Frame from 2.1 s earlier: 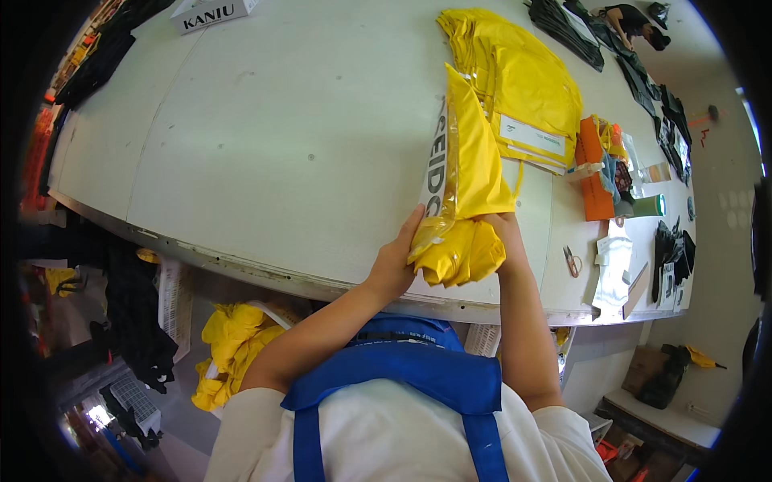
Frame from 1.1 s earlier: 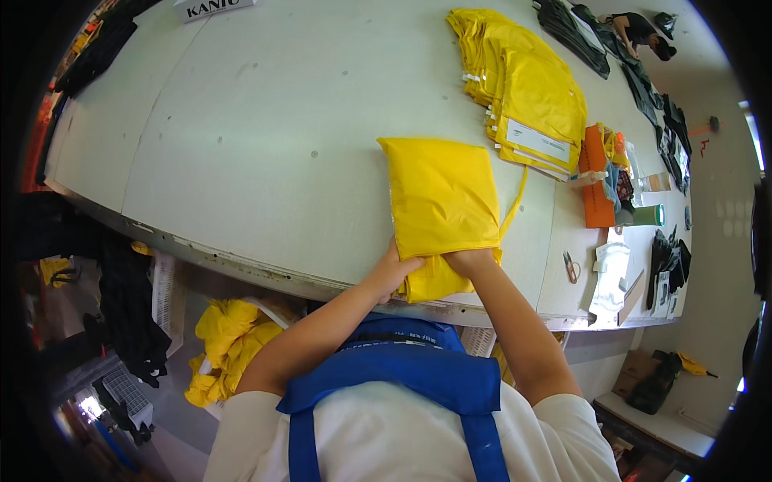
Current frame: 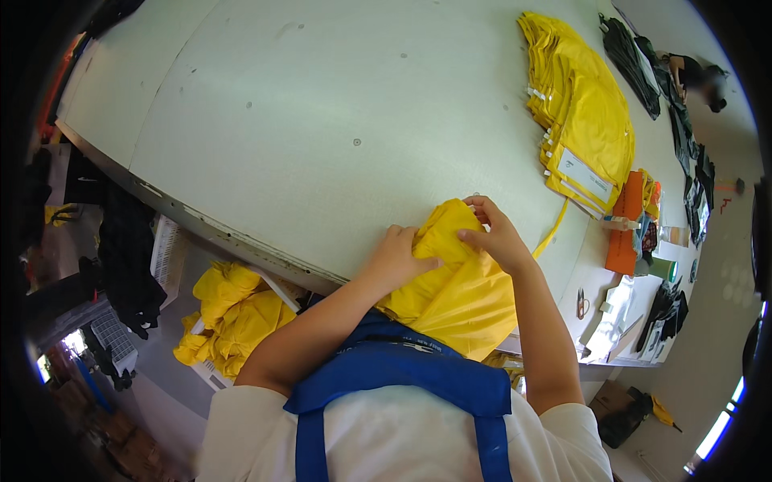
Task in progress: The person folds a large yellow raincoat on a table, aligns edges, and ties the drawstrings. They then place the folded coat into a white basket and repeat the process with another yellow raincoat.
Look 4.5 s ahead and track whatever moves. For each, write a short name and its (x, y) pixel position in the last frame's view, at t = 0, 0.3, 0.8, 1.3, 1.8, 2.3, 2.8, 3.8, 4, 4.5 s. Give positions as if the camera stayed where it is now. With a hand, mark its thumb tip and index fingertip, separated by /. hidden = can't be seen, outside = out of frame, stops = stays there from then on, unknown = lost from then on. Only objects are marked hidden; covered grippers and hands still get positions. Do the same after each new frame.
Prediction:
yellow zip pouch with printed front: (464, 299) (475, 299) (478, 300) (481, 310) (482, 307) (480, 285) (490, 277) stops
folded yellow raincoat: (444, 247) (459, 254) (463, 258) (455, 286) (445, 288) (443, 273) (443, 277) (448, 273) hidden hidden
left hand: (436, 260)/(416, 232) (451, 275)/(438, 238) (458, 276)/(446, 250) (452, 263)/(447, 261) (451, 230)/(449, 219) (427, 245)/(426, 238) (413, 290)/(410, 277) (429, 269)/(425, 254) (431, 277)/(431, 254) (436, 258)/(434, 241)
right hand: (460, 233)/(462, 203) (471, 249)/(469, 215) (476, 253)/(477, 223) (489, 265)/(491, 239) (470, 252)/(473, 234) (478, 225)/(501, 217) (428, 293)/(431, 287) (435, 283)/(445, 259) (429, 301)/(427, 286) (425, 274)/(450, 233)

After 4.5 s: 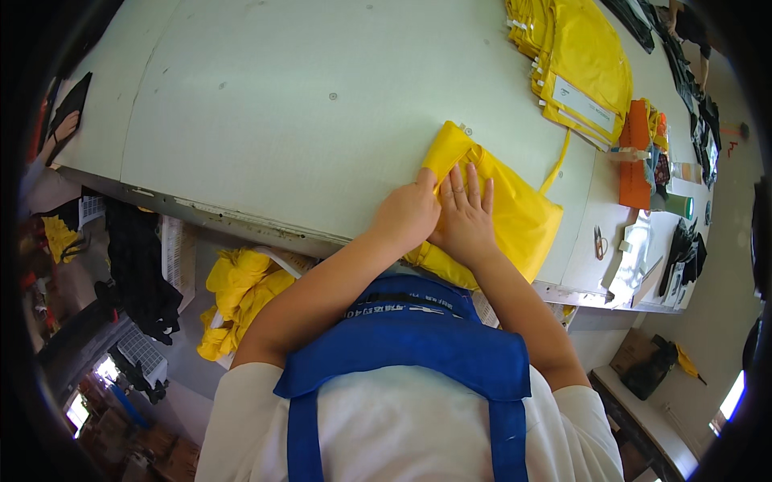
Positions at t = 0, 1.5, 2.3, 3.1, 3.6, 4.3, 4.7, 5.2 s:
yellow zip pouch with printed front: (495, 211) (495, 208) (490, 192) (489, 195) (552, 228) (559, 347) (548, 317) hidden
left hand: (433, 202)/(428, 184) (452, 244)/(455, 231) (461, 269)/(478, 242) (454, 279)/(479, 236) (486, 281)/(504, 247) (479, 346)/(486, 329) (406, 330)/(406, 314) (324, 307)/(300, 298)
right hand: (425, 222)/(445, 175) (463, 207)/(466, 203) (464, 198)/(466, 195) (463, 134)/(464, 126) (482, 273)/(544, 254) (571, 366)/(572, 364) (535, 315)/(544, 316) (465, 322)/(466, 312)

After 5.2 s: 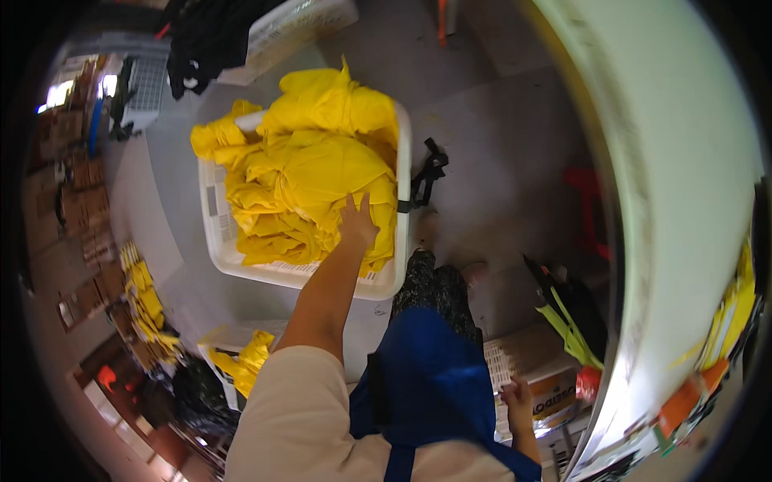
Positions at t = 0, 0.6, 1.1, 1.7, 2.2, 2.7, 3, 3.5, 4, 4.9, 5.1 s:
large yellow raincoat with mesh lining: (323, 178) (314, 189) (299, 310) hidden hidden hidden hidden hidden (742, 194) (731, 204) (724, 212)
left hand: (378, 230)/(361, 193) (344, 217)/(338, 200) (360, 445)/(402, 416) unknown
right hand: (504, 390)/(509, 379) (474, 304)/(476, 288) (487, 328)/(453, 220) unknown

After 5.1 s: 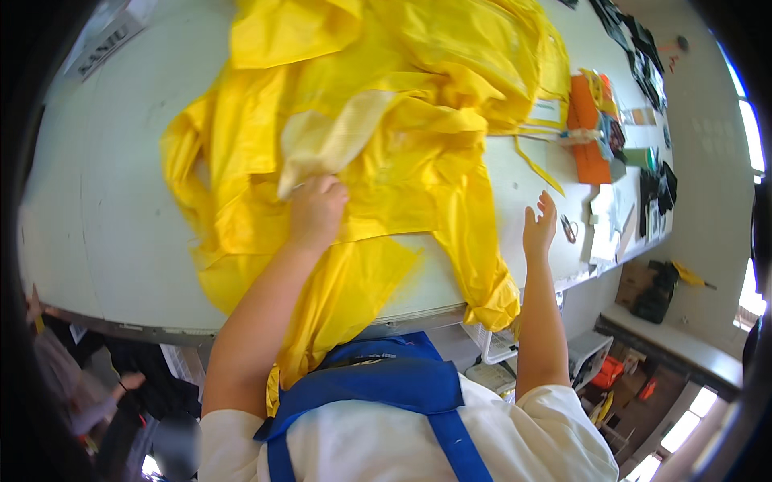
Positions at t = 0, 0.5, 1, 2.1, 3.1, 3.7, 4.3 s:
large yellow raincoat with mesh lining: (362, 145) (356, 151) (346, 158) (328, 169) stops
small thread snips: (567, 228) (571, 238) (348, 208) (355, 198) (335, 193) (325, 199) (330, 201)
left hand: (344, 199)/(342, 198) (312, 190)/(309, 192) (295, 206)/(294, 205) (301, 184)/(303, 179) (299, 191)/(296, 185) (295, 191)/(292, 191) (303, 200)/(300, 199)
right hand: (529, 210)/(543, 191) (570, 235)/(574, 232) (363, 219)/(359, 196) (357, 209)/(359, 191) (343, 205)/(344, 187) (332, 207)/(333, 196) (335, 211)/(338, 200)

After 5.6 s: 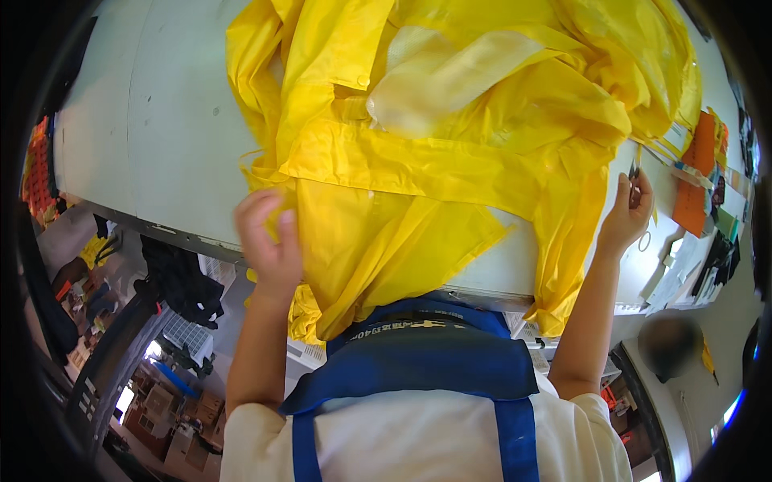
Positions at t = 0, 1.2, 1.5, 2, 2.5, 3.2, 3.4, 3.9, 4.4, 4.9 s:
large yellow raincoat with mesh lining: (446, 114) (441, 116) (458, 84) (462, 67) (472, 65) (480, 64) (496, 60) (495, 67) (498, 69) (492, 67)
small thread snips: (635, 183) (632, 210) (632, 210) (632, 210) (632, 210) (632, 210) (632, 210) (632, 210) (632, 210) (637, 219)
left hand: (289, 209)/(281, 192) (299, 282)/(292, 242) (313, 255)/(319, 224) (372, 189)/(414, 180) (378, 159)/(449, 149) (365, 190)/(421, 169) (420, 291)/(438, 284) (432, 325)/(441, 299) (441, 321)/(445, 291) (439, 319)/(448, 278)
right hand: (618, 178)/(630, 171) (479, 266)/(481, 240) (435, 156)/(446, 113) (527, 165)/(525, 131) (467, 269)/(454, 249) (440, 343)/(451, 377) (477, 327)/(478, 335) (463, 324)/(473, 309) (560, 254)/(559, 253) (625, 224)/(622, 213)

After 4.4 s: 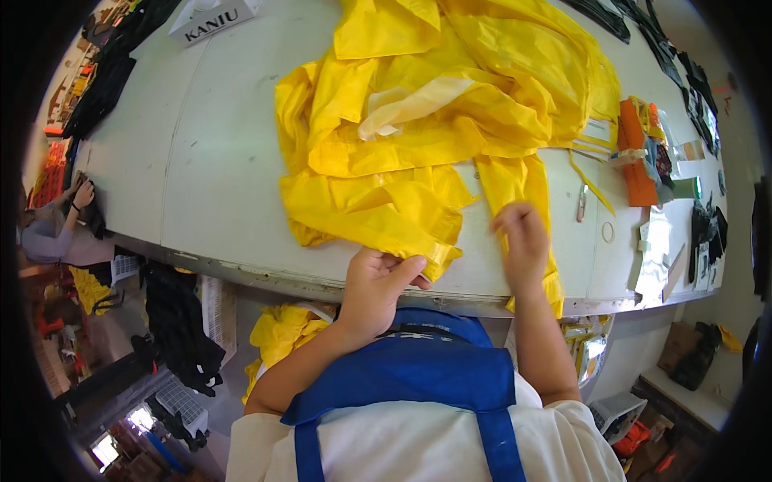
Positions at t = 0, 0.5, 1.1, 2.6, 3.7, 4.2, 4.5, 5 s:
large yellow raincoat with mesh lining: (434, 114) (432, 113) (431, 117) (419, 123) (429, 140) (429, 141) (427, 142) (423, 156)
small thread snips: (581, 204) (581, 200) (454, 254) (591, 207) stops
left hand: (420, 261)/(419, 241) (415, 248)/(418, 225) (421, 254)/(425, 229) (342, 253)/(345, 236) (360, 296)/(363, 282) (372, 216)/(381, 231) (371, 216)/(371, 218) (377, 257)/(367, 247)
right hand: (503, 216)/(502, 215) (575, 211)/(571, 205) (458, 268)/(460, 236) (462, 240)/(479, 225) (497, 228)/(496, 217) (398, 282)/(403, 268) (397, 282)/(403, 279) (495, 243)/(499, 226)

